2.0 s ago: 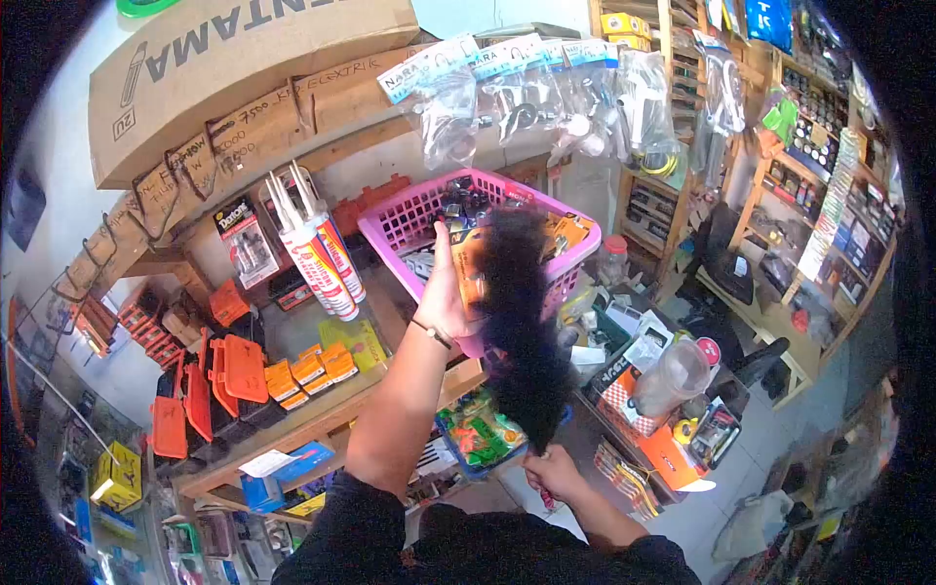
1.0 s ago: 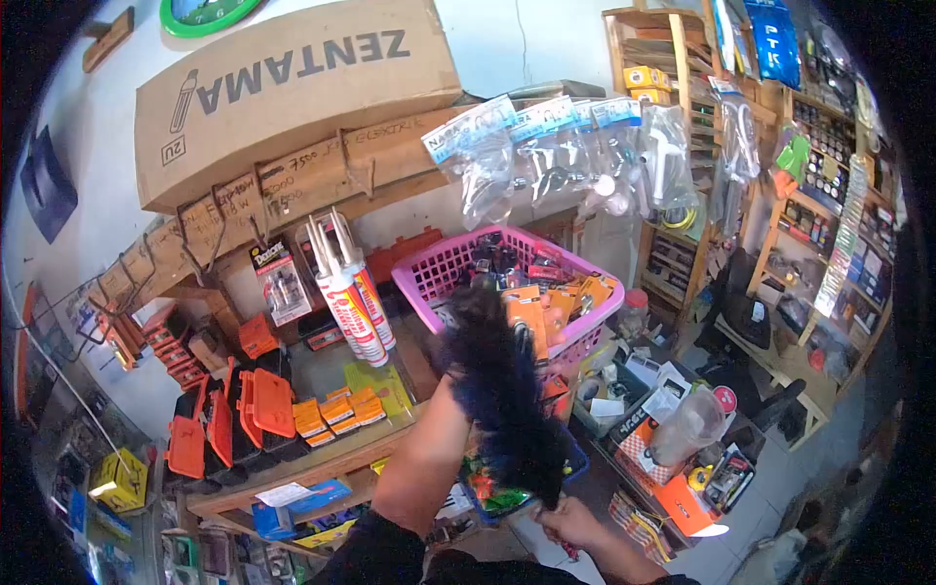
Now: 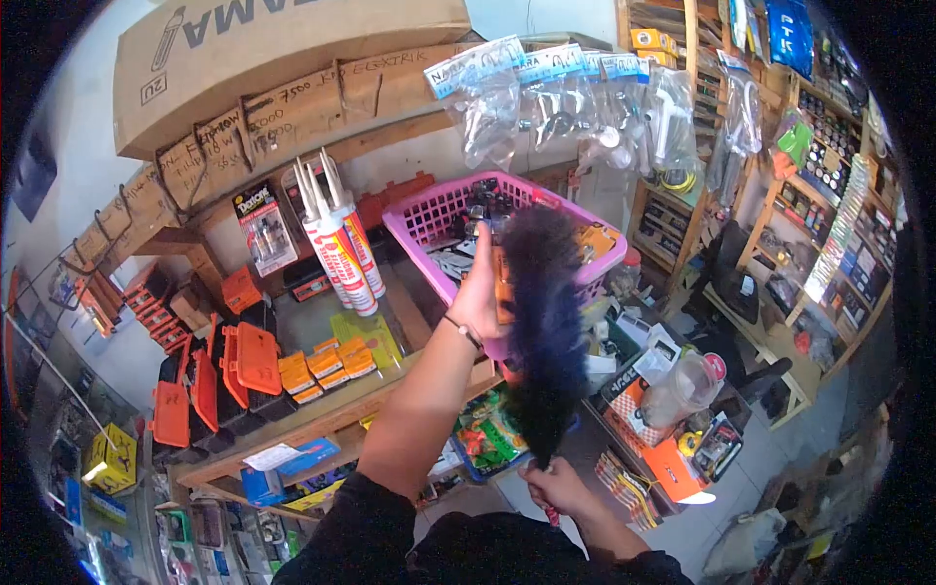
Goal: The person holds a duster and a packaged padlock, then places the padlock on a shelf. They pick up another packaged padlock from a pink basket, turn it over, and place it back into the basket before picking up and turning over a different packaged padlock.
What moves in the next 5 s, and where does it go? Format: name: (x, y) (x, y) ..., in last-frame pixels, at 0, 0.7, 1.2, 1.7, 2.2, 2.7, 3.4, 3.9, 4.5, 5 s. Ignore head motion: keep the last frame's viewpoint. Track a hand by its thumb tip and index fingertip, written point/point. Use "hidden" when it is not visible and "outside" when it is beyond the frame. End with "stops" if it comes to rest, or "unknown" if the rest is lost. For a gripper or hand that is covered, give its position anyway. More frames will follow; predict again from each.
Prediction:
black feather duster: (544, 336) (328, 470) outside (268, 577) (281, 582) (316, 536) (380, 449) (405, 448) (368, 459) (356, 448)
padlock in orange card package: (505, 284) (256, 512) outside outside (158, 584) (173, 554) (247, 492) (263, 485) (244, 503) (237, 499)
left hand: (484, 226)/(552, 244) (201, 451)/(240, 413) unknown
right hand: (523, 470)/(539, 484) (438, 528)/(456, 521) (351, 558)/(372, 531) (342, 557)/(351, 539) (349, 567)/(366, 543) (397, 549)/(406, 531) (456, 529)/(470, 520) (461, 536)/(480, 532) (442, 537)/(466, 533) (428, 533)/(452, 533)

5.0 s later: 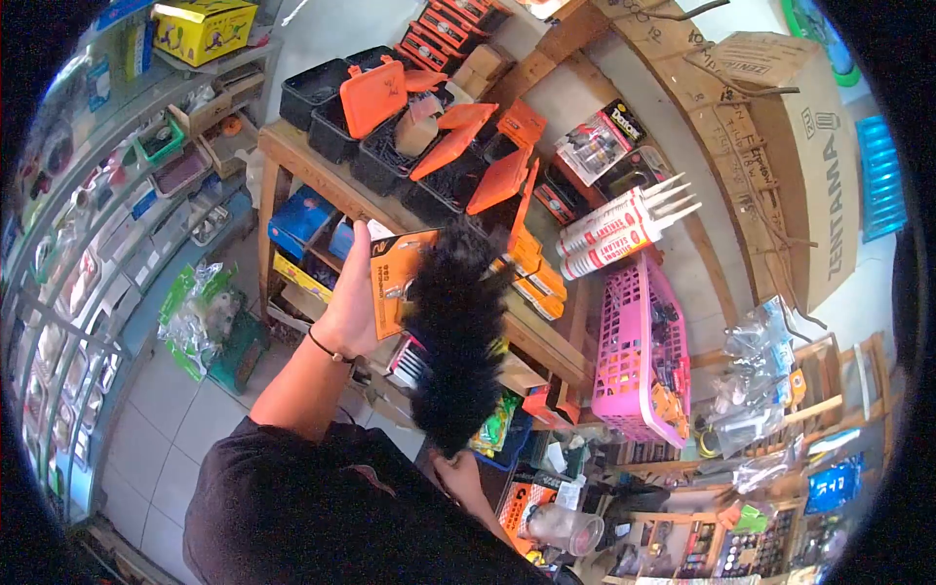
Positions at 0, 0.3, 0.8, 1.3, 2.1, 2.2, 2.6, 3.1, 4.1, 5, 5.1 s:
black feather duster: (458, 336) (457, 343) (452, 339) (428, 325) (402, 328) (402, 331) (375, 345) (349, 341) (357, 324) (301, 336) (344, 299)
padlock in orange card package: (399, 282) (401, 280) (381, 277) (360, 267) (331, 265) (334, 265) (378, 267) (352, 257) (252, 256) (249, 245) (242, 261)
left hand: (352, 218)/(449, 238) (357, 212)/(453, 235) (330, 214)/(430, 230) (316, 203)/(415, 218) (288, 210)/(403, 223) (292, 213)/(400, 223) (311, 212)/(416, 227) (275, 211)/(377, 212) (209, 221)/(318, 206) (179, 223)/(270, 205) (190, 228)/(261, 207)
right hand: (427, 455)/(440, 471) (426, 458)/(441, 469) (424, 459)/(438, 471) (416, 451)/(430, 464) (410, 451)/(427, 464) (410, 451)/(425, 463) (415, 450)/(435, 462) (402, 444)/(425, 455) (397, 443)/(421, 447) (372, 435)/(396, 432) (378, 425)/(395, 428)

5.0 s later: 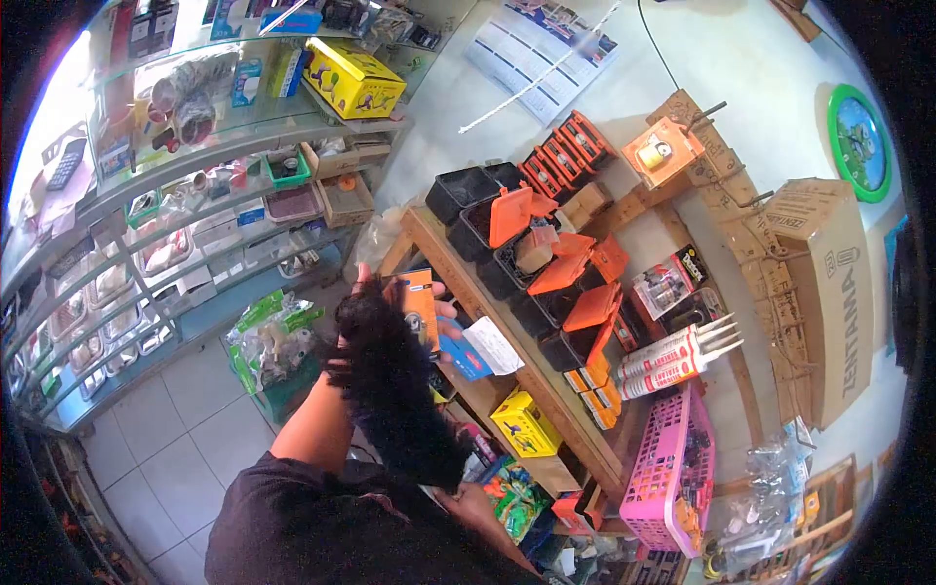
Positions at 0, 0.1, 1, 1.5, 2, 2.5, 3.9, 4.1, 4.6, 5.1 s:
black feather duster: (395, 392) (443, 373) (442, 377) (475, 389) (465, 415) (456, 421) (484, 407) (506, 410) (528, 414) (531, 417)
padlock in orange card package: (414, 307) (394, 316) (393, 326) (457, 331) (529, 350) (535, 361) (590, 368) (600, 372) (574, 363) (581, 371)
left hand: (356, 265)/(439, 284) (355, 271)/(422, 280) (365, 289)/(444, 292) (436, 281)/(515, 305) (489, 302)/(557, 334) (505, 315)/(562, 345) (566, 304)/(620, 356) (570, 307)/(626, 361) (582, 309)/(621, 348) (580, 313)/(627, 355)
right hand: (433, 490)/(451, 494) (442, 483)/(453, 490) (438, 491)/(449, 486) (455, 499)/(469, 509) (468, 514)/(473, 524) (460, 522)/(467, 532) (459, 515)/(463, 520) (472, 511)/(474, 516) (473, 509)/(473, 524) (474, 507)/(473, 511)

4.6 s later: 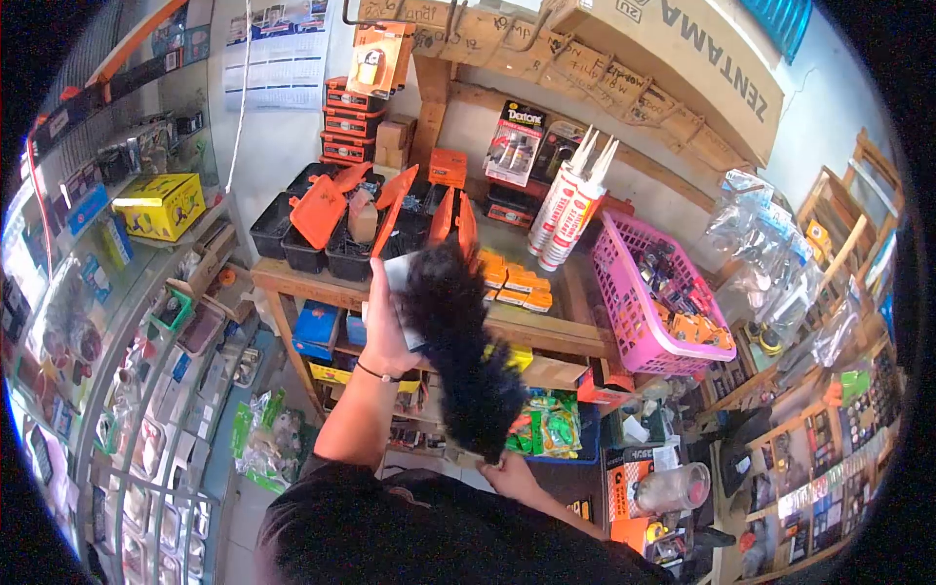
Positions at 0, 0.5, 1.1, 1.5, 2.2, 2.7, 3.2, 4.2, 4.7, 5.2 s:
black feather duster: (461, 351) (470, 351) (474, 357) (459, 365) (481, 370) (502, 365) (486, 376) (448, 384) (453, 383) (459, 378)
padlock in orange card package: (407, 300) (430, 298) (476, 279) (536, 295) (512, 310) (520, 322) (514, 322) (553, 315) stops
left hand: (366, 255)/(451, 250) (384, 254)/(468, 249) (439, 250)/(522, 255) (486, 260)/(548, 273) (495, 275)/(547, 278) (493, 277)/(545, 281) (495, 284)/(548, 288) (503, 281)/(566, 289) (510, 281)/(571, 291) (530, 282)/(561, 288)
right hand: (478, 462)/(492, 473) (481, 459)/(488, 461) (499, 460)/(502, 462) (499, 460)/(501, 463) (498, 468)/(499, 465) (506, 464)/(506, 461) (504, 468)/(504, 468) (496, 466)/(498, 472) stops

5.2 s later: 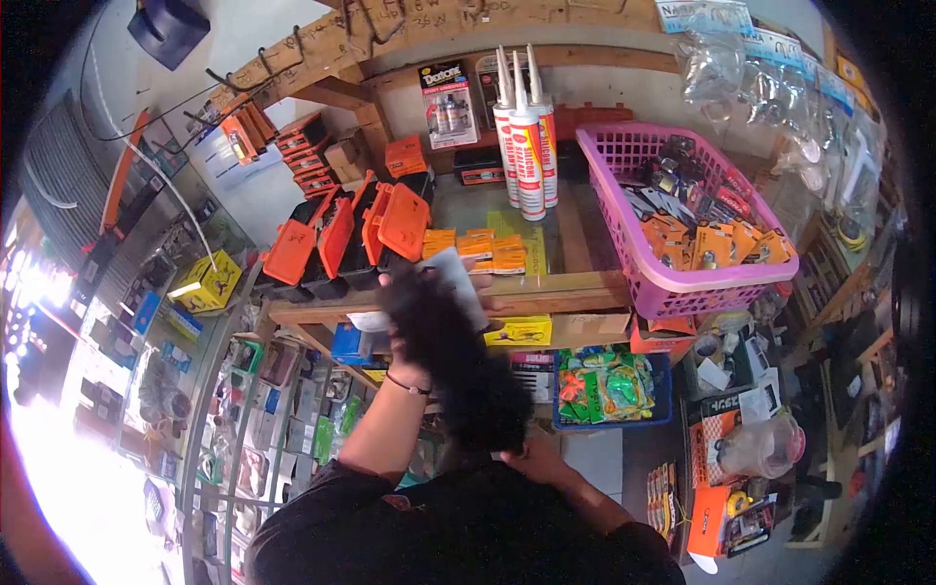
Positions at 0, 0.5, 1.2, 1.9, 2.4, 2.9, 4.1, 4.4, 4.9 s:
black feather duster: (456, 363) (492, 345) (485, 354) (534, 347) (527, 344) (518, 333) (433, 359) (419, 363) (452, 338)
padlock in orange card package: (453, 290) (437, 312) (499, 299) (486, 312) (472, 315) (452, 309) (355, 287) (314, 304) (318, 325)
left hand: (395, 271)/(461, 257) (389, 274)/(476, 253) (426, 271)/(507, 265) (457, 263)/(549, 258) (427, 269)/(521, 261) (404, 266)/(503, 252) (307, 279)/(361, 256) (279, 304)/(316, 279) (286, 308)/(324, 276)
right hand: (503, 453)/(517, 450) (506, 451)/(513, 437) (526, 449)/(532, 439) (533, 454)/(539, 447) (523, 452)/(527, 441) (520, 443)/(525, 431) (465, 448)/(474, 447) (452, 450)/(465, 457) (465, 444)/(485, 459)

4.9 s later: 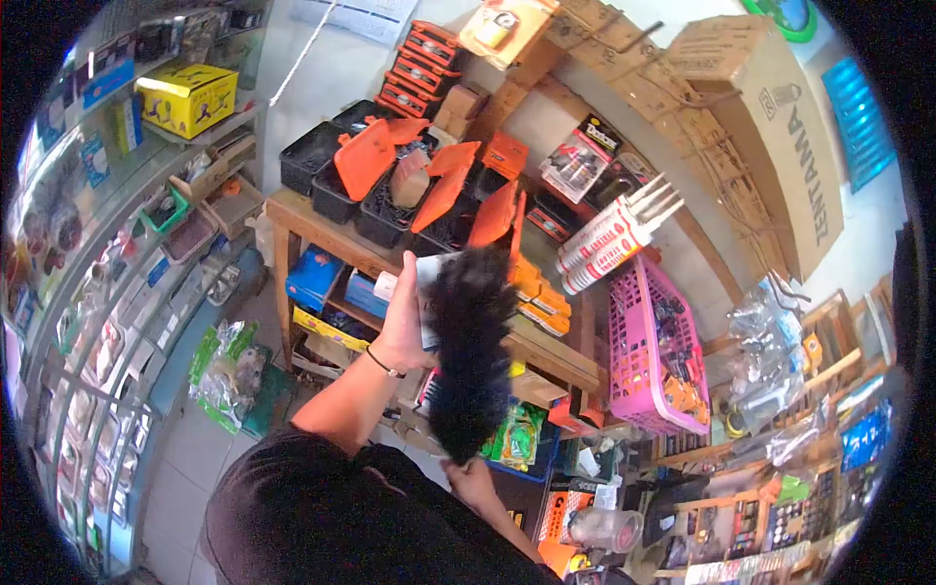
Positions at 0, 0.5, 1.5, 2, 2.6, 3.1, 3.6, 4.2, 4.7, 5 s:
black feather duster: (469, 354) (482, 347) (390, 352) (384, 363) (405, 355) (396, 375) (407, 377) (421, 367) (425, 368) (430, 366)
padlock in orange card package: (430, 300) (426, 298) (398, 278) (401, 291) (419, 291) (414, 309) (429, 315) (438, 307) (440, 308) (435, 299)
left hand: (387, 246)/(477, 254) (379, 246)/(462, 251) (330, 247)/(415, 248) (330, 252)/(427, 258) (337, 262)/(432, 271) (333, 271)/(434, 281) (362, 272)/(458, 286) stops
right hand: (445, 458)/(455, 476) (442, 459)/(445, 464) (424, 447)/(435, 452) (422, 454)/(434, 463) (422, 459)/(426, 462) (423, 467)/(427, 465) (425, 469)/(432, 475) (424, 464)/(434, 474) (432, 460)/(439, 467) (433, 460)/(442, 470)

